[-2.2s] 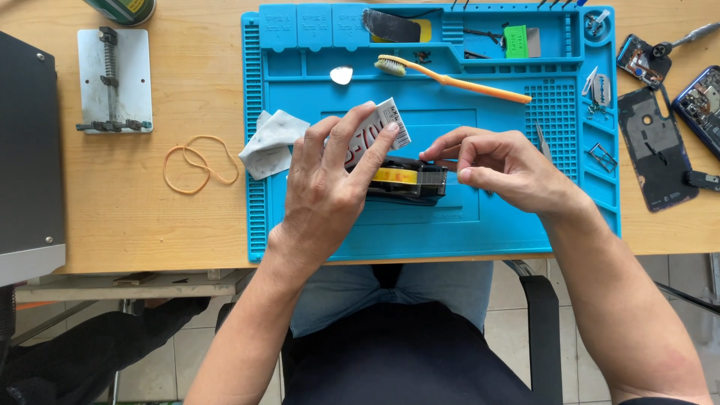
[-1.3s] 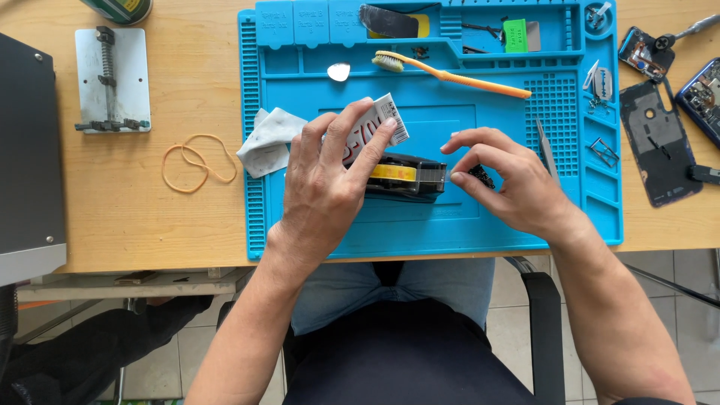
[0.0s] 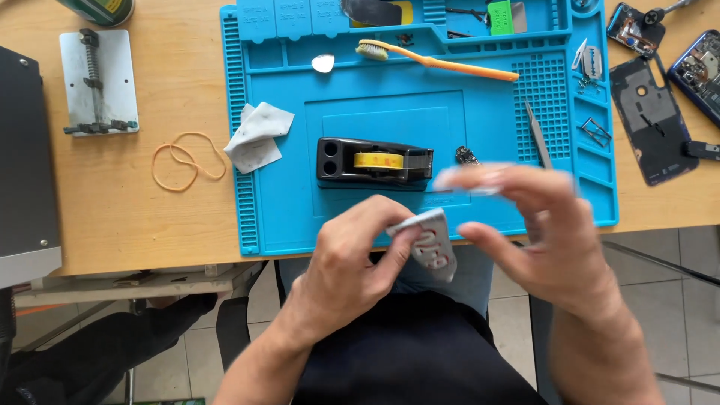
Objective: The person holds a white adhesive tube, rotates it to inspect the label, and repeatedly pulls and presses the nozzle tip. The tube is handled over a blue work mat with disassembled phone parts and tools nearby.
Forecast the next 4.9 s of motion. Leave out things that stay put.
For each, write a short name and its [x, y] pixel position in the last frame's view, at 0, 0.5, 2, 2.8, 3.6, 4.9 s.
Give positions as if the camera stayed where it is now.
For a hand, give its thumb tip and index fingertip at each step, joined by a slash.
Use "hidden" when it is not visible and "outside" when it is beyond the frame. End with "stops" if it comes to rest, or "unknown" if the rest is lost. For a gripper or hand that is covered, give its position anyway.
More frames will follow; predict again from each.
white B-7000 adhesive tube: [431, 243] [427, 224] [418, 220] [426, 229] [431, 239] [437, 263]
left hand: [413, 229]/[412, 224] [426, 225]/[418, 222] [421, 219]/[415, 214] [427, 227]/[424, 227] [417, 233]/[414, 238] [423, 241]/[416, 257]
right hand: [462, 237]/[488, 184] [447, 230]/[442, 230] [426, 209]/[434, 211] [444, 222]/[453, 229] [441, 254]/[427, 220] [448, 267]/[432, 230]

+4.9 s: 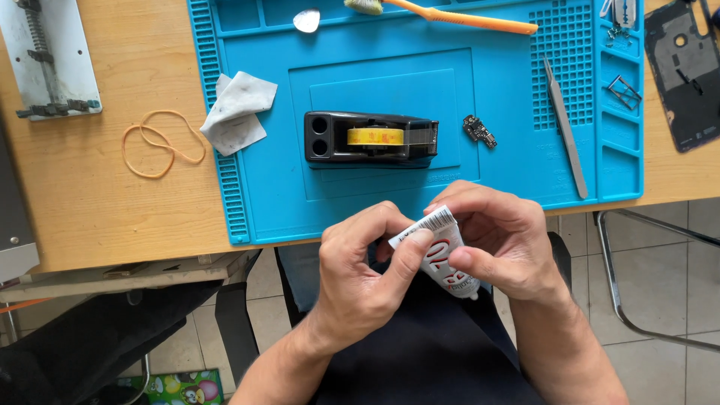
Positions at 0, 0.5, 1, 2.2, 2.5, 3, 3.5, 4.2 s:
white B-7000 adhesive tube: [443, 254] [443, 253] [445, 251] [425, 246] [422, 246] [414, 248] [413, 238] [406, 242]
left hand: [427, 232]/[419, 249] [432, 236]/[424, 247] [439, 243]/[432, 250] [401, 220]/[398, 231] [404, 228]/[397, 232] [389, 224]/[395, 219] [386, 231]/[383, 226] [378, 226]/[372, 232]
right hand: [455, 258]/[437, 215] [447, 227]/[436, 221] [447, 234]/[441, 229] [440, 279]/[426, 209] [438, 276]/[423, 211] [430, 279]/[415, 217] [423, 257]/[429, 201] [423, 244]/[432, 220]

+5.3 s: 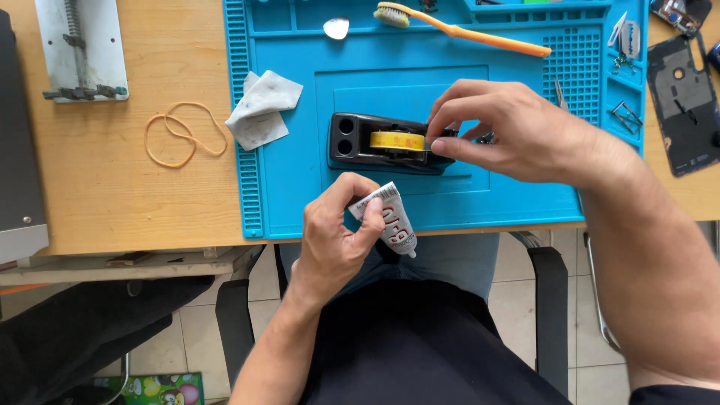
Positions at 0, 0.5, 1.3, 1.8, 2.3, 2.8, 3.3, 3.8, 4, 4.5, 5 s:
white B-7000 adhesive tube: [393, 222] [396, 216] [398, 248] [421, 280] [426, 279] [421, 271] [417, 286] [426, 301] [434, 313] [461, 347] [437, 268]
left hand: [378, 199]/[378, 207] [381, 188]/[380, 192] [392, 207]/[393, 213] [426, 239]/[423, 241] [428, 239]/[426, 243] [434, 244]/[434, 231] [437, 253]/[438, 254] [444, 277]/[443, 276] [454, 302]/[458, 296] [500, 361]/[527, 291] [439, 258]/[452, 238]
right hand: [434, 152]/[429, 145] [463, 145]/[469, 158] [471, 141]/[475, 145] [477, 259]/[471, 193] [459, 253]/[461, 187] [441, 231]/[449, 186] [467, 263]/[470, 210] [464, 285]/[469, 239] [474, 318]/[496, 235] [518, 334]/[496, 143] [420, 289]/[426, 269]

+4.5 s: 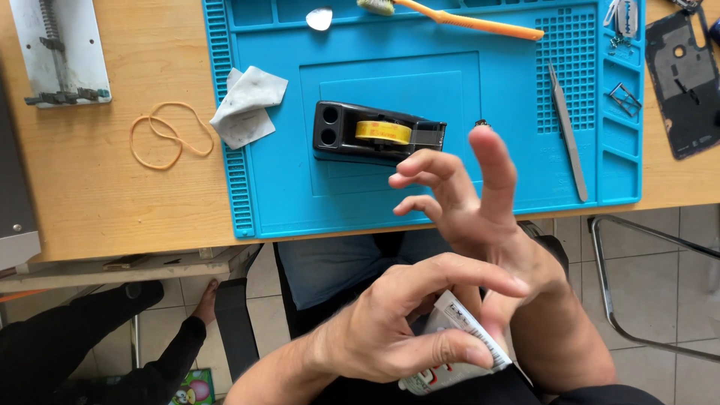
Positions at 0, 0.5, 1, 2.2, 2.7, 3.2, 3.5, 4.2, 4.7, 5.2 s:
white B-7000 adhesive tube: [450, 347] [427, 265] [438, 255] [355, 192] [344, 118] [382, 121] [379, 127] [421, 165] [415, 164] [420, 153]
black tape dispenser with yellow roll: [378, 135] [378, 135] [378, 135] [377, 136] [382, 138] [389, 140] [391, 142] [377, 135] stops
left hand: [490, 359]/[518, 287] [427, 256]/[440, 234] [399, 274]/[388, 275] [337, 198]/[351, 184] [324, 171]/[304, 145] [352, 170]/[331, 136] [346, 173]/[330, 145] [384, 209]/[362, 160] [392, 222]/[374, 174] [389, 215]/[371, 180]
right hand: [508, 331]/[481, 135] [412, 286]/[418, 265] [454, 268]/[434, 228] [427, 132]/[426, 140] [438, 130]/[441, 140] [453, 137]/[458, 145] [449, 139]/[454, 143] [423, 214]/[390, 149] [415, 216]/[369, 155] [396, 210]/[336, 171]

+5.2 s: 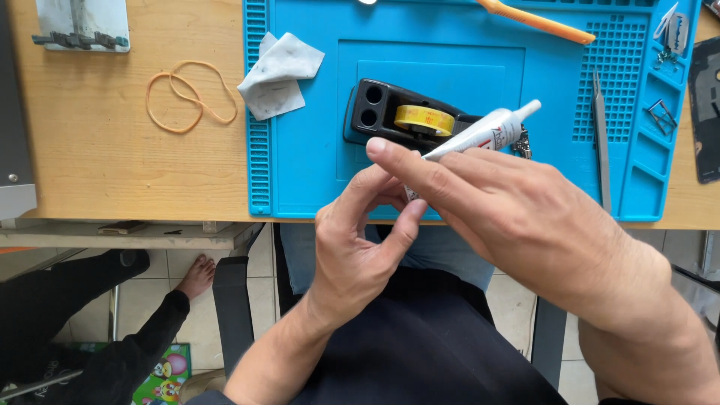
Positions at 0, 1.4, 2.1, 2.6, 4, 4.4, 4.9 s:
white B-7000 adhesive tube: [468, 143] [540, 226] [524, 223] [523, 220] [370, 89] [366, 90] [422, 137]
left hand: [425, 205]/[411, 165] [464, 222]/[458, 175] [456, 208]/[454, 173] [474, 220]/[469, 183] [394, 132]/[370, 110] [391, 130]/[368, 111] [434, 195]/[399, 173]
right hand: [431, 200]/[382, 151] [513, 241]/[575, 222] [497, 236]/[549, 215] [510, 238]/[546, 206] [490, 133]/[487, 147] [485, 143]/[487, 151] [469, 224]/[468, 213]

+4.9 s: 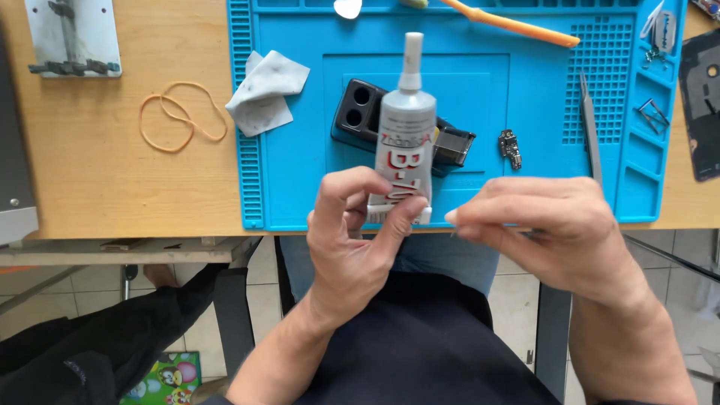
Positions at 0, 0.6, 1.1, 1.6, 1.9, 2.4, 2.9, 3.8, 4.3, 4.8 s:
white B-7000 adhesive tube: [405, 152] [429, 157] [424, 156] [417, 170] [419, 170] [441, 212] [453, 231] [445, 265] [436, 300] [445, 279]
left hand: [421, 208]/[384, 188] [424, 216]/[398, 201] [422, 218]/[395, 203] [429, 231]/[381, 166] [436, 237]/[405, 183] [442, 262]/[427, 217] [445, 278]/[444, 259] [472, 313]/[493, 276] [464, 241]/[469, 256] [439, 247]/[434, 251]
right hand: [457, 235]/[456, 225] [447, 241]/[465, 150] [433, 233]/[455, 150] [450, 239]/[466, 153] [461, 244]/[483, 164] [464, 264]/[495, 186] [471, 288]/[499, 197] [482, 285]/[441, 159] [450, 289]/[445, 269] [478, 254]/[457, 251]

